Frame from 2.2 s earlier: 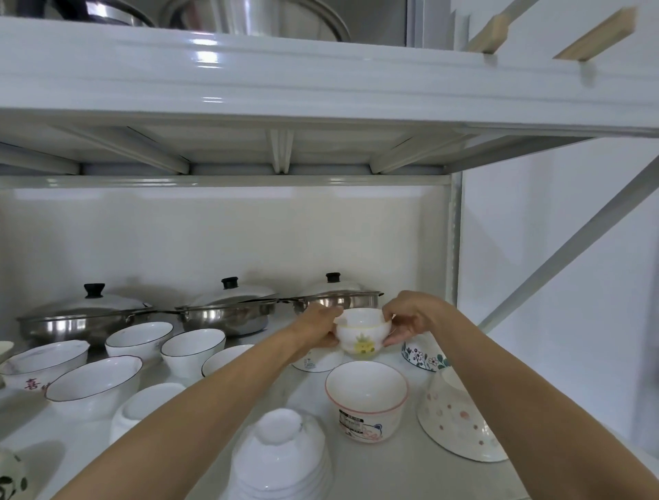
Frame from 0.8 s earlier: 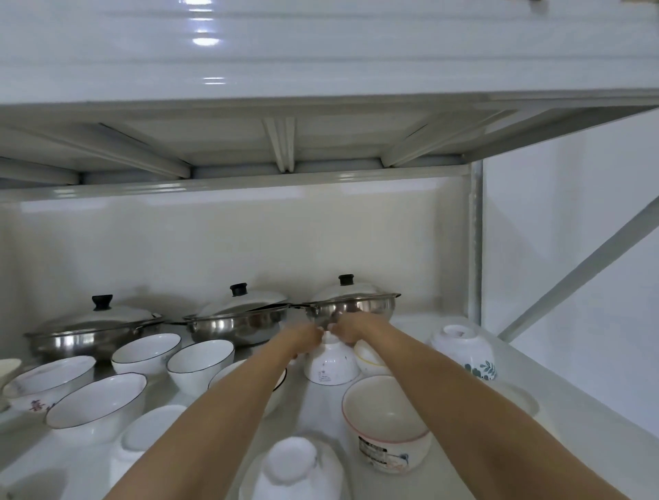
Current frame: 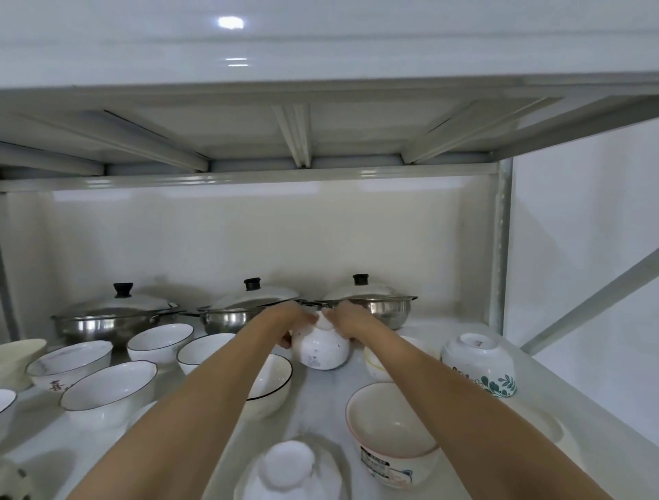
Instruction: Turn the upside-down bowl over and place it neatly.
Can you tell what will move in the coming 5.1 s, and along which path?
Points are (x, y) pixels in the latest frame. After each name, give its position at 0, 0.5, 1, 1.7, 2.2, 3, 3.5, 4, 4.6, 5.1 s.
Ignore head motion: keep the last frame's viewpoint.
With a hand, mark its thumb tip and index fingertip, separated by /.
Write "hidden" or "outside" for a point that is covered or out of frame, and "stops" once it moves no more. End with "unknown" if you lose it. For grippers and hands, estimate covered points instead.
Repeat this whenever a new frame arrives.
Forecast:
small white bowl with dark rim: (321, 343) (311, 305) (319, 324) (318, 349) stops
bowl with green leaf pattern: (478, 365) (478, 365) (478, 365) (478, 365) (478, 365) (478, 365) (487, 370) (490, 354) (521, 332) (508, 359)
left hand: (317, 316)/(303, 329) (311, 324)/(288, 287) (309, 306)/(297, 314) (288, 346)/(288, 340) (294, 329)/(290, 330) (447, 319)/(452, 333) (473, 341)/(458, 341) (481, 330)/(444, 314) (495, 355)/(495, 297) (464, 353)/(460, 347)
right hand: (327, 309)/(336, 324) (345, 275)/(335, 296) (334, 310)/(329, 313) (347, 333)/(343, 337) (345, 328)/(344, 332) (480, 327)/(482, 333) (497, 339)/(497, 353) (505, 332)/(495, 340) (519, 317)/(511, 337) (522, 348)/(508, 349)

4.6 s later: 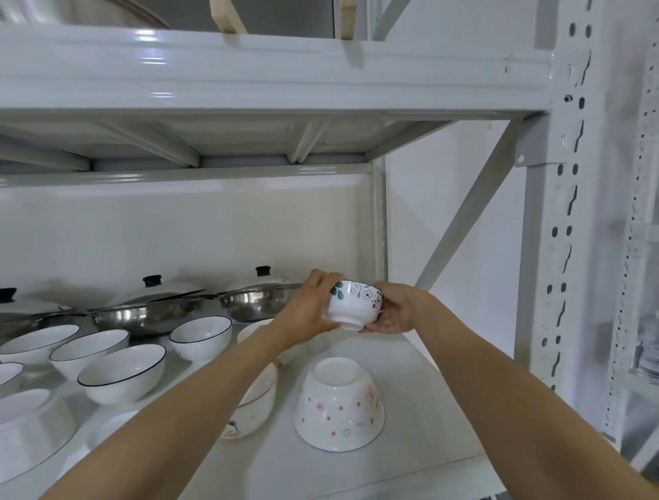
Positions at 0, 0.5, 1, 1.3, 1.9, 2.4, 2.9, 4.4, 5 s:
bowl with green leaf pattern: (354, 304) (347, 327) stops
large bowl with pink dots: (339, 404) (339, 404) (339, 404) (339, 404) (344, 407) (352, 405) (351, 349) (347, 395) (347, 395)
white ribbed bowl: (101, 435) (101, 435) (101, 435) (101, 435) (101, 435) (101, 435) (101, 435) (101, 435) (111, 472)
left hand: (340, 326)/(343, 277) (321, 327)/(322, 323) (325, 326)/(324, 329) (317, 317)/(311, 315) (325, 363)/(313, 389) (339, 374)/(328, 421) (353, 383)/(315, 322) (214, 361)/(216, 364) (101, 456)/(62, 491)
right hand: (367, 294)/(361, 311) (368, 319)/(364, 321) (369, 325)/(365, 330) (384, 304)/(384, 308) (338, 343)/(368, 382) (349, 354)/(372, 375) (372, 302)/(363, 345) (270, 355)/(269, 367) (86, 493)/(147, 443)

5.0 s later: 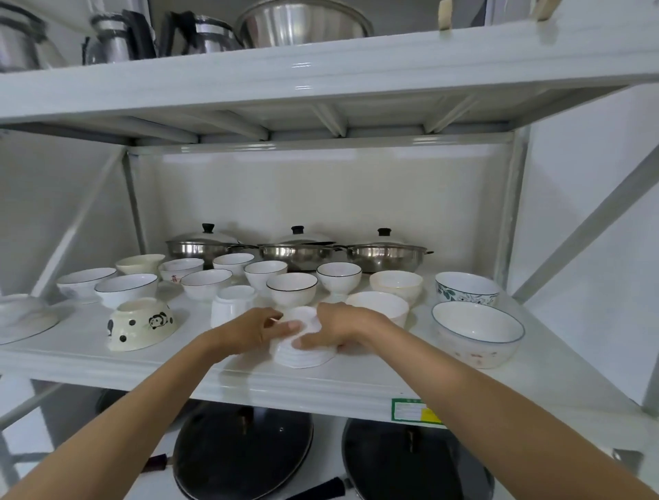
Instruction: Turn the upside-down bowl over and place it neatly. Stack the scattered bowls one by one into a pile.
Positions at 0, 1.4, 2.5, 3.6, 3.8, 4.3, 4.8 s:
white ribbed bowl: (302, 338) (293, 310) (283, 324) stops
white fluted bowl with black rim: (234, 305) (234, 305) (240, 309) (224, 292) (231, 291) (231, 304) (231, 309)
left hand: (306, 321)/(284, 336) (261, 314)/(270, 320) (229, 319)/(217, 285) (197, 257)/(207, 285) (206, 272)/(212, 297) (204, 301)/(203, 299) (200, 300)/(204, 304)
right hand: (294, 342)/(319, 329) (321, 279)/(322, 301) (242, 287)/(257, 288) (220, 265)/(239, 272) (246, 272)/(248, 277) (261, 283)/(252, 289) (266, 296)/(253, 295)

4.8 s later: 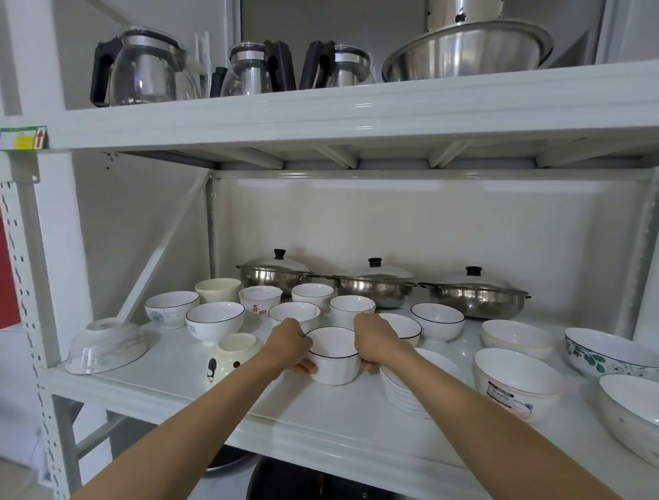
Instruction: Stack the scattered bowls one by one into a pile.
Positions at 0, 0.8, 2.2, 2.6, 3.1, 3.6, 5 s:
cream panda bowl with black dots: (232, 358) (234, 365) (225, 325) (224, 347) (217, 351) (208, 341) (208, 341)
white marbled bowl: (107, 345) (107, 345) (107, 345) (107, 345) (107, 345) (107, 345) (136, 312)
left hand: (302, 342)/(307, 348) (236, 361)/(220, 317) (211, 322)/(224, 323) (217, 336)/(218, 347) (225, 326)/(216, 346) (153, 315)/(152, 292) (100, 298)/(106, 315)
right hand: (374, 344)/(364, 343) (241, 377)/(259, 338) (267, 295)/(261, 326) (279, 324)/(273, 337) (275, 316)/(282, 320) (164, 318)/(175, 308) (106, 303)/(143, 290)

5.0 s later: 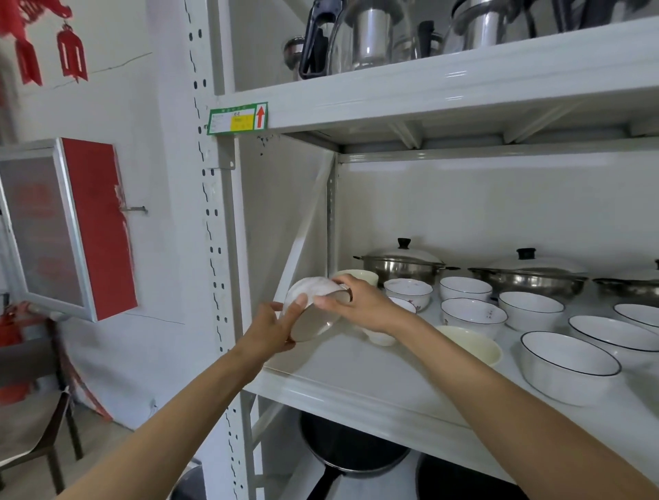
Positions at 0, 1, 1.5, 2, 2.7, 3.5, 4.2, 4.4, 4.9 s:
white marbled bowl: (314, 307) (326, 337) (325, 337) (328, 293) (355, 252) (351, 266) stops
left hand: (306, 294)/(293, 310) (293, 317)/(299, 334) (295, 314)/(298, 342) (296, 272)/(299, 296) (337, 248)/(337, 256) (333, 267)/(331, 272) (324, 256)/(326, 261) (312, 268)/(311, 274) (302, 295)/(302, 308)
right hand: (314, 299)/(327, 284) (367, 321)/(358, 326) (345, 324)/(350, 334) (347, 281)/(346, 284) (375, 250)/(374, 254) (375, 277)/(374, 276) (362, 260)/(362, 268) (347, 272)/(354, 284) (349, 292)/(350, 294)

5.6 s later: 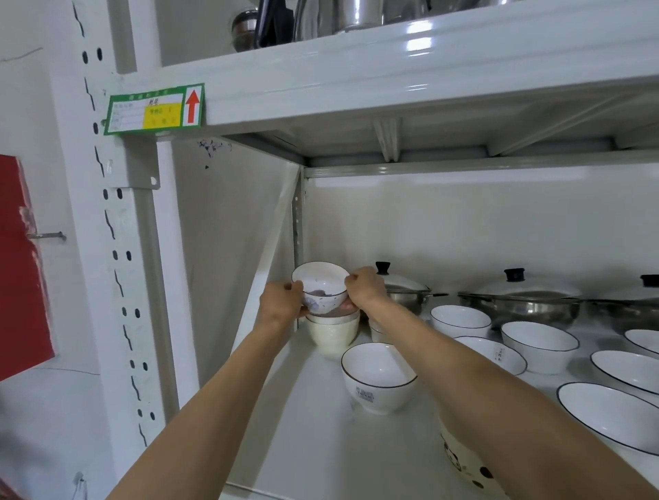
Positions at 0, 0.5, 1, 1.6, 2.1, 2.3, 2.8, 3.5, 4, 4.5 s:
white bowl with blue flower: (320, 288) (331, 297) (331, 303) stops
white bowl with grey emblem: (378, 376) (378, 376) (378, 376) (378, 376) (379, 376) (385, 347) (400, 302) (398, 315) stops
left hand: (296, 285)/(305, 298) (309, 294)/(311, 304) (307, 298)/(305, 311) (351, 326)/(337, 338) (363, 374)/(358, 383) (367, 341)/(363, 347) (380, 303)/(380, 308) (379, 313)/(375, 326) (398, 312)/(390, 325) (465, 353)/(449, 364)
right hand: (354, 280)/(346, 289) (356, 298)/(355, 298) (357, 296)/(359, 298) (391, 323)/(401, 332) (405, 361)/(408, 366) (411, 331)/(412, 337) (432, 300)/(423, 302) (430, 316)/(428, 315) (450, 308)/(447, 308) (511, 353)/(516, 358)

